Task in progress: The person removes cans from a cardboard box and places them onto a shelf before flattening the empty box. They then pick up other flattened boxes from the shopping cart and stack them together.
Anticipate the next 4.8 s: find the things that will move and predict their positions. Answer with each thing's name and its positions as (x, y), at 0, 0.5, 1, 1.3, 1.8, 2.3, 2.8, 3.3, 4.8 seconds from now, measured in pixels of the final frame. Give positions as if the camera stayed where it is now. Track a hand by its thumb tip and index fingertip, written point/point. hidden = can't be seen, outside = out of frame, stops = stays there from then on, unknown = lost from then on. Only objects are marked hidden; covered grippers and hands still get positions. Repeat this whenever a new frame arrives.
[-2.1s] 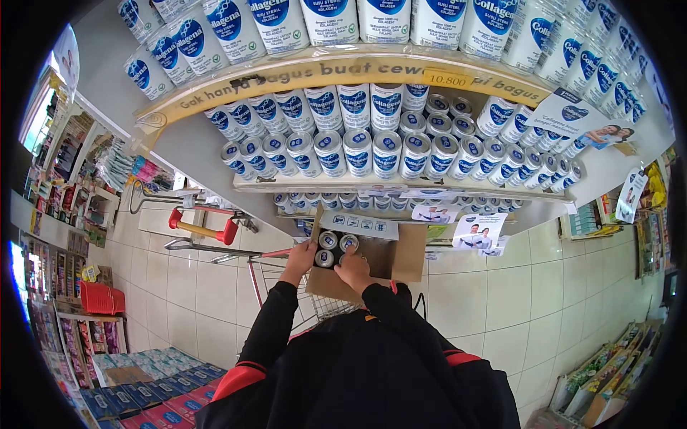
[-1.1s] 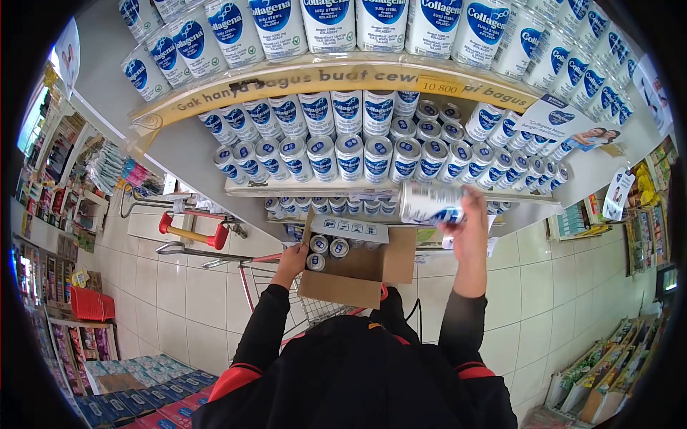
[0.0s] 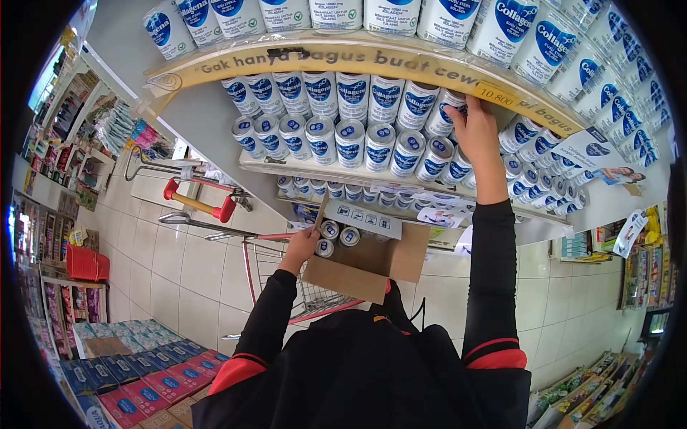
white and blue milk can: (350, 236) (350, 236) (348, 236) (350, 240) (375, 248) (506, 129) hidden hidden hidden
right hand: (447, 105)/(466, 86) (447, 117)/(470, 99) (345, 248)/(346, 231) (348, 251)/(351, 243) (379, 258)/(390, 242) (509, 138)/(525, 122) (479, 91)/(485, 75) (469, 91)/(476, 74) (331, 252)/(339, 241)

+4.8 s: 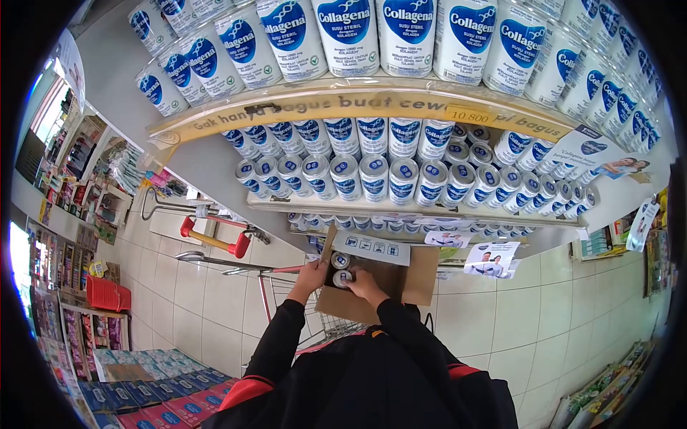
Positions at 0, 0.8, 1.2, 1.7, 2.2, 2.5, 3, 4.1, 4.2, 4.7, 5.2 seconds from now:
white and blue milk can: (343, 279) (379, 271) (503, 193) (492, 142) hidden hidden hidden hidden hidden hidden hidden
right hand: (342, 282)/(350, 271) (385, 276)/(393, 257) (520, 197)/(531, 186) (501, 157)/(507, 135) unknown

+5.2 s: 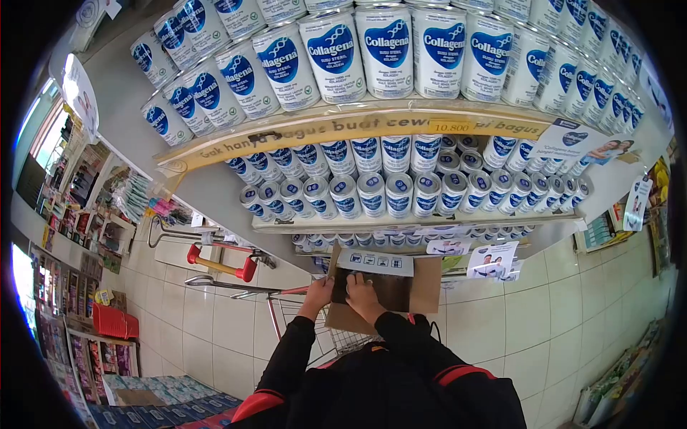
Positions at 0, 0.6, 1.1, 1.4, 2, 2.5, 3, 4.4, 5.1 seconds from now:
white and blue milk can: (355, 282) (473, 243) (485, 160) (467, 141) hidden hidden hidden hidden hidden
right hand: (349, 297)/(351, 278) (491, 261)/(497, 236) (490, 172)/(510, 152) (464, 136)/(481, 117) (465, 106)/(468, 93) (463, 98)/(467, 86) (458, 102)/(463, 92) (406, 274)/(408, 262) (398, 289)/(397, 280)

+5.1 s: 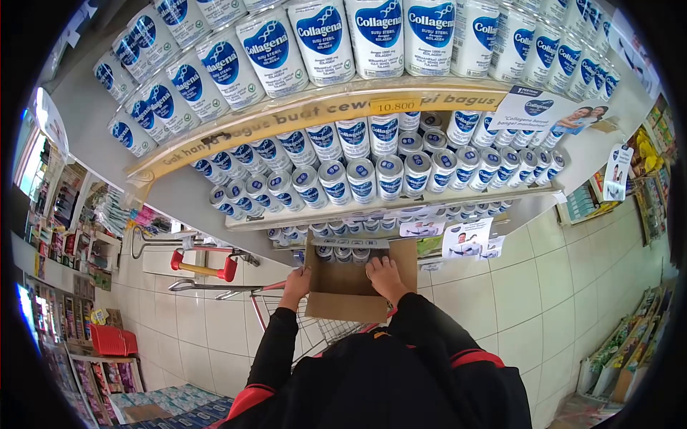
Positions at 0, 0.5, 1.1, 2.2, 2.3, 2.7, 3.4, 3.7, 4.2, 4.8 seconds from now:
white and blue milk can: (379, 258) (444, 186) (413, 128) stops
right hand: (375, 274)/(373, 266) (459, 184)/(478, 158) (415, 113)/(435, 100) (407, 112)/(422, 103) (404, 113)/(419, 105) (405, 111)/(417, 105) (404, 112)/(415, 103) (422, 111)/(429, 104) (456, 112)/(462, 95) unknown

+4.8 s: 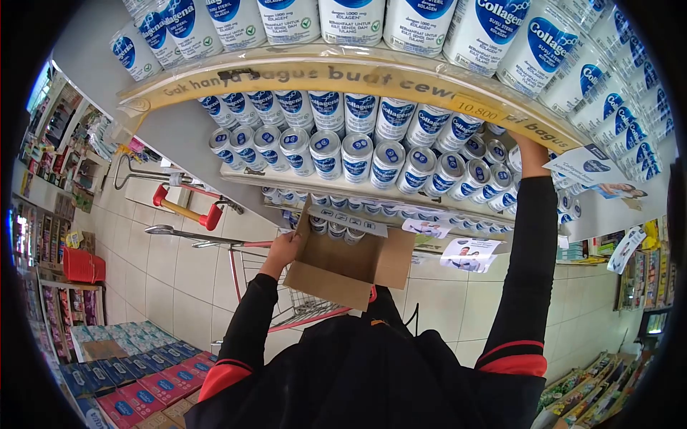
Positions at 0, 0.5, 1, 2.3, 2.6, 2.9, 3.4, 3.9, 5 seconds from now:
white and blue milk can: (354, 235) (354, 235) (354, 235) (356, 235) (357, 238) (396, 264) (530, 179) (511, 142) hidden

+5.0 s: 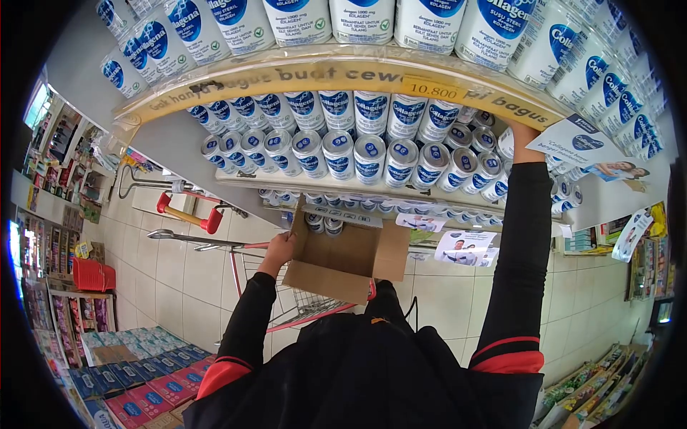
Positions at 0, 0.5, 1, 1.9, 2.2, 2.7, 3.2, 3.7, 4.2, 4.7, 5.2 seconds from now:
white and blue milk can: (334, 226) (334, 226) (334, 226) (334, 226) (333, 226) (343, 250) (483, 131) (469, 126) stops
white and blue milk can: (316, 222) (316, 222) (316, 222) (316, 222) (316, 222) (316, 222) (316, 222) (316, 222) (316, 222) (320, 235) (320, 238)
right hand: (489, 103)/(499, 88) (489, 104)/(499, 89) (477, 96)/(487, 84) (343, 239)/(348, 237) (334, 234)/(333, 224) (347, 257)/(357, 239) (493, 150)/(509, 122) (475, 121)/(485, 103) (375, 229)/(379, 227) (312, 250)/(320, 225) (315, 249)/(319, 234)

